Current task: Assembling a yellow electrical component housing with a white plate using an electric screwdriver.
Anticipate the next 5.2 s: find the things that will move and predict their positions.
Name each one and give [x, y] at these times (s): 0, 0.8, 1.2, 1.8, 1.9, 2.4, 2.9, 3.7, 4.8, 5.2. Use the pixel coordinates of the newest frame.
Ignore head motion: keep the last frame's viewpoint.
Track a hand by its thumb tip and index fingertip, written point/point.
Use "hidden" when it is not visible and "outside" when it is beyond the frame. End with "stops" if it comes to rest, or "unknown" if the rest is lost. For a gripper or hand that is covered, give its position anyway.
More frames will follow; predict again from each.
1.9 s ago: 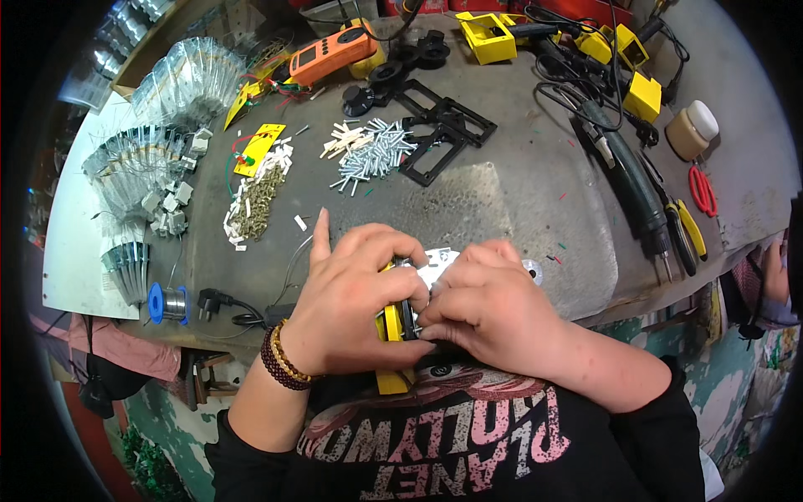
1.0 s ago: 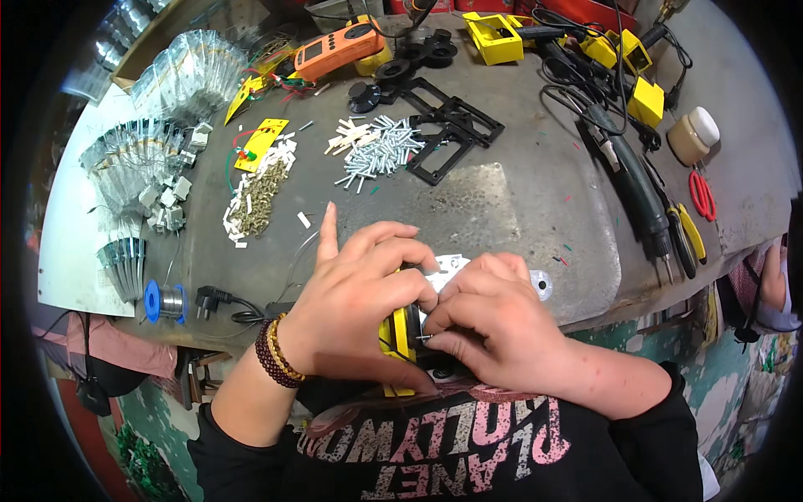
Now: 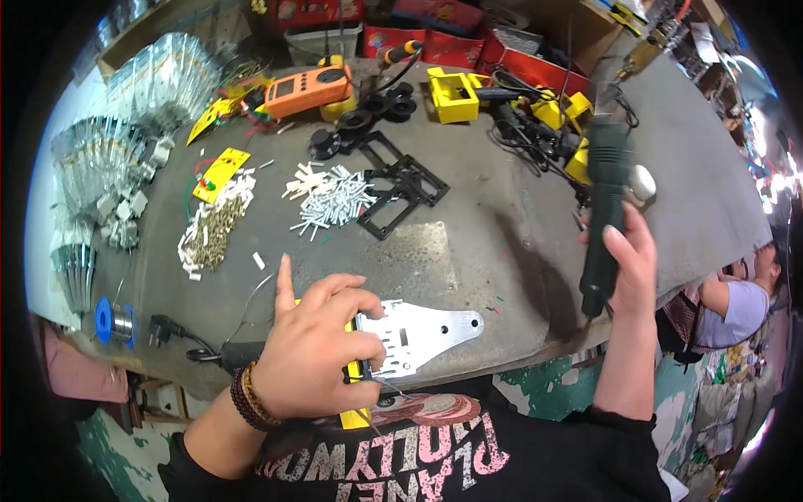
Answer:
yellow housing with metal plate and black handle: [364, 345] [366, 344] [365, 345] [366, 346] [365, 348] [366, 349] [365, 350] [365, 351] [354, 347] [344, 341]
dark green electric screwdriver: [605, 220] [543, 323] [511, 325] [511, 330] [509, 330] [508, 338] [507, 348] [502, 346] [492, 328] [510, 303]
left hand: [368, 382]/[363, 370] [370, 380]/[367, 367] [366, 383]/[367, 366] [371, 382]/[375, 350] [376, 384]/[374, 350] [399, 396]/[380, 342] [399, 391]/[376, 340] [399, 393]/[378, 338] [363, 430]/[373, 342] [357, 389]/[355, 293]
right hand: [604, 233]/[603, 196] [618, 296]/[585, 267] [582, 297]/[557, 272] [580, 302]/[558, 284] [578, 306]/[555, 283] [563, 337]/[554, 308] [561, 354]/[556, 318] [558, 356]/[552, 315] [557, 313]/[534, 290] [581, 277]/[549, 255]

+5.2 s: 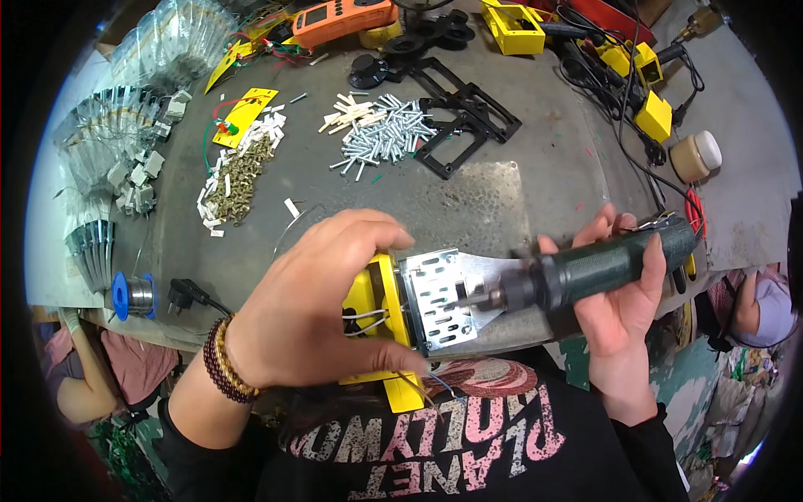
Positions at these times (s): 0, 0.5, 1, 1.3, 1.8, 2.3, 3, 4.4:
dark green electric screwdriver: [592, 269] [573, 237] [567, 237] [570, 237] [575, 245] [577, 297] [573, 300] [578, 293]
left hand: [409, 367]/[410, 251] [416, 336]/[410, 258] [416, 339]/[408, 263] [415, 340]/[407, 264] [416, 355]/[409, 260] [398, 392]/[418, 267] [364, 381]/[370, 256] [364, 372]/[369, 256]
right hand: [662, 245]/[631, 215] [630, 209]/[602, 182] [627, 210]/[598, 185] [629, 211]/[604, 187] [640, 225]/[614, 194] [635, 281]/[614, 235] [626, 286]/[615, 258] [666, 279]/[619, 241]

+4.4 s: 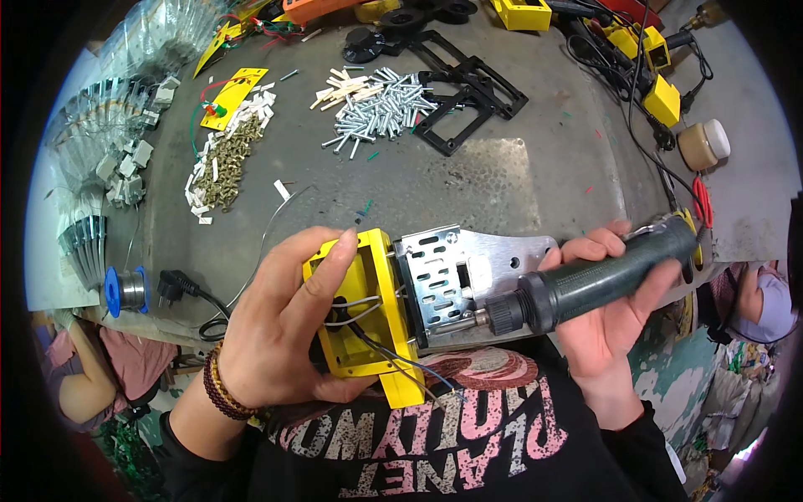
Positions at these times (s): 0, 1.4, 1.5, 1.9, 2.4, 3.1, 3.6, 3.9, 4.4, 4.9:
yellow housing with metal plate and black handle: [391, 296] [392, 295] [391, 295] [390, 295] [389, 294] [397, 322] [386, 299] [386, 299] [386, 299] [394, 307]
dark green electric screwdriver: [590, 282] [595, 276] [592, 281] [584, 286] [596, 290] [682, 168] [649, 186] stops
black rectangular plastic frame: [454, 123] [454, 123] [454, 123] [454, 123] hidden hidden [451, 127] [449, 128] [459, 129] [453, 104]
left hand: [362, 365]/[364, 241] [361, 363]/[360, 240] [362, 362]/[360, 242] [358, 364]/[362, 239] [361, 361]/[359, 237] [315, 366]/[300, 309] [263, 202]/[259, 190] [328, 150]/[320, 141] [296, 235]/[314, 209] [372, 283]/[385, 271]
right hand: [680, 271]/[634, 228] [683, 266]/[628, 201] [667, 273]/[625, 214] [645, 288]/[627, 244] [648, 294]/[631, 240] [657, 176]/[684, 136] [478, 103]/[472, 101] [476, 97]/[467, 99] [479, 106]/[466, 105] [456, 264]/[436, 254]

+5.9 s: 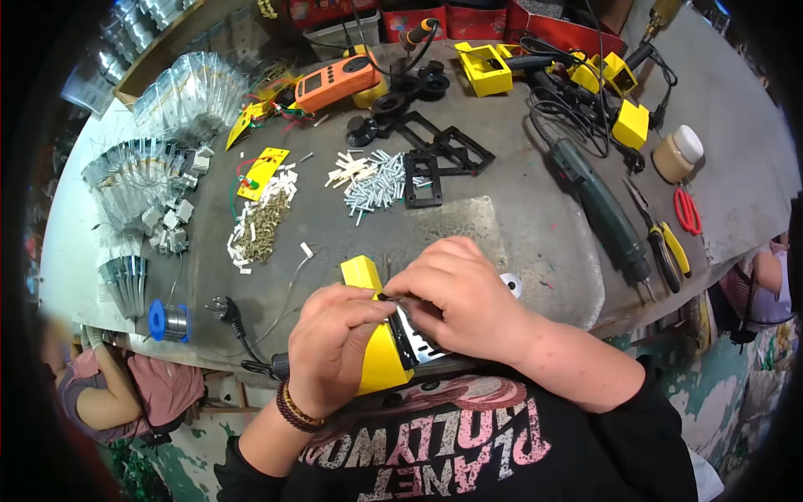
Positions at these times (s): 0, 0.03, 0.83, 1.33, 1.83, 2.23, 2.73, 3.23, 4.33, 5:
yellow housing with metal plate and black handle: [390, 339] [390, 339] [396, 340] [401, 330] [400, 332] [403, 325] [401, 329] stops
dark green electric screwdriver: [602, 210] [602, 210] [602, 210] [602, 210] [602, 210] [602, 210] [617, 188] [574, 303] [560, 309] [557, 308]
left hand: [375, 315]/[380, 310] [373, 315]/[378, 309] [418, 366]/[417, 278] [410, 368]/[416, 277] [415, 372]/[418, 302] [417, 375]/[421, 339] [418, 379]/[408, 361] [427, 380]/[415, 359] [423, 375]/[415, 350] [422, 373]/[416, 336]
right hand: [410, 301]/[401, 291] [408, 301]/[400, 291] [413, 313]/[421, 305] [439, 348]/[434, 344] [433, 354]/[435, 350] [442, 362]/[435, 348] [606, 183]/[622, 146] [619, 287]/[601, 243] [601, 299]/[590, 257] [593, 302]/[582, 257]

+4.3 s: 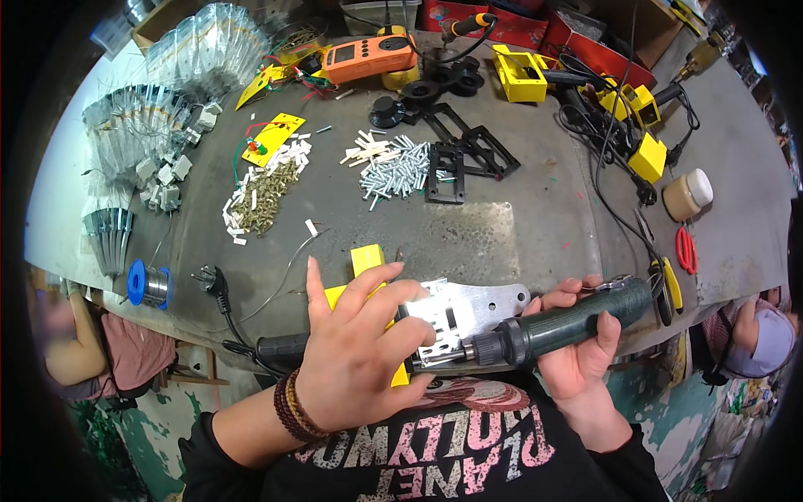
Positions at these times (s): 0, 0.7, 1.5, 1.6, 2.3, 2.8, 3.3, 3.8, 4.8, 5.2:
dark green electric screwdriver: [562, 326] [561, 325] [568, 336] [591, 341] [572, 281] [564, 278] [561, 267] [562, 269] [555, 268] [553, 267]
left hand: [419, 377]/[416, 352] [419, 375]/[421, 338] [420, 372]/[423, 335] [422, 376]/[422, 327] [425, 372]/[408, 285] [424, 374]/[412, 279] [426, 369]/[411, 262] stops
right hand: [606, 322]/[600, 280] [601, 324]/[594, 279] [615, 360]/[614, 292] [651, 389]/[658, 295] [639, 282]/[618, 229] [628, 275]/[611, 235] [616, 262]/[600, 221] [622, 254]/[603, 226] [615, 254]/[594, 225] [613, 252]/[589, 223]

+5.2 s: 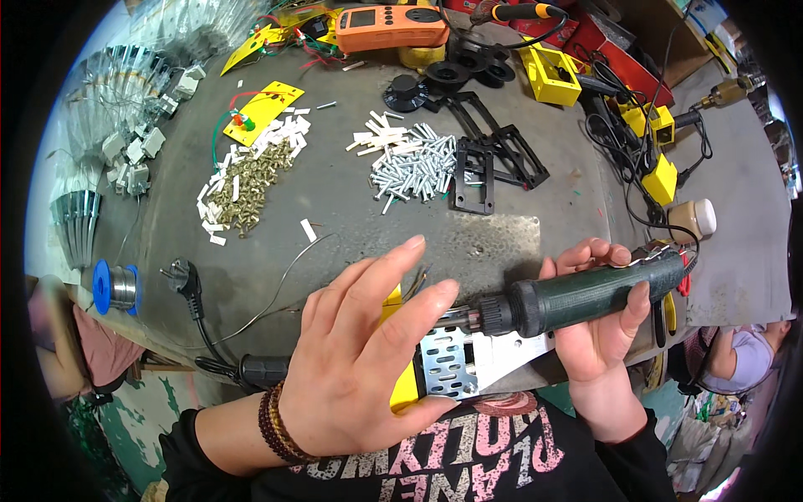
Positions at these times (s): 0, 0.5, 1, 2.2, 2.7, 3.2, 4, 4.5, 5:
yellow housing with metal plate and black handle: [414, 361] [411, 364] [398, 369] [397, 363] [397, 360] [398, 362] [408, 370] stops
dark green electric screwdriver: [581, 296] [581, 294] [615, 322] [589, 365] [584, 373] [580, 372] [598, 312] [589, 307] [587, 304]
left hand: [433, 396]/[445, 289] [435, 394]/[440, 284] [330, 410]/[319, 374] [324, 400]/[324, 371] [330, 407]/[327, 371] [334, 399]/[325, 370] [351, 420]/[328, 374] [352, 419]/[329, 368] [359, 422]/[329, 367]
right hand: [646, 292]/[625, 257] [645, 294]/[625, 260] [700, 327]/[668, 262] [639, 369]/[634, 317] [629, 385]/[628, 346] [625, 382]/[624, 349] [658, 309]/[643, 262] [643, 304]/[628, 275] [640, 298]/[621, 270]

